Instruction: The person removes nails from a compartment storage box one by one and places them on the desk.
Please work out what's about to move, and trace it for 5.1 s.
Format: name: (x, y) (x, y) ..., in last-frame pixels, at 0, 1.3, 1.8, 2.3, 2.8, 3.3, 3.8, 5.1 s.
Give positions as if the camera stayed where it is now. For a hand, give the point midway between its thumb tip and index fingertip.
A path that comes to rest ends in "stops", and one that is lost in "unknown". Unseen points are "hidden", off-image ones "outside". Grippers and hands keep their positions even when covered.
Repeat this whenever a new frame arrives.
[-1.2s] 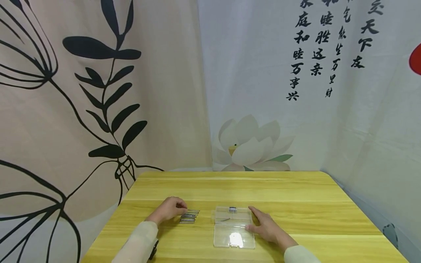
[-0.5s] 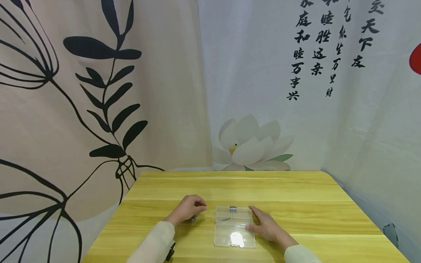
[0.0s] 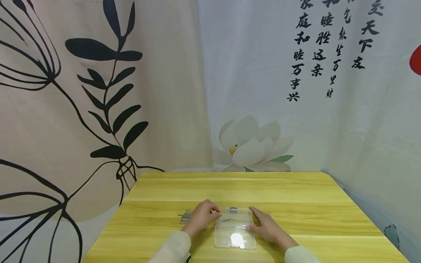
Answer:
thin metal nail: (226, 221) (226, 221) (226, 221) (227, 220) (227, 220) hidden hidden (207, 203)
left hand: (217, 214) (221, 218) (224, 217) (224, 219) (223, 221) (223, 222) (223, 218) (203, 204)

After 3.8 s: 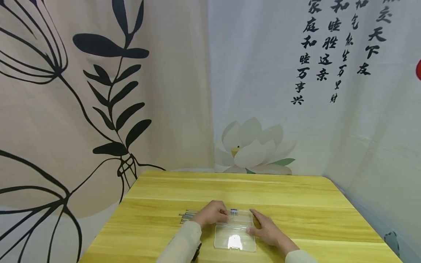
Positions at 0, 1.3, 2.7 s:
left hand: (224, 219) (205, 204) unknown

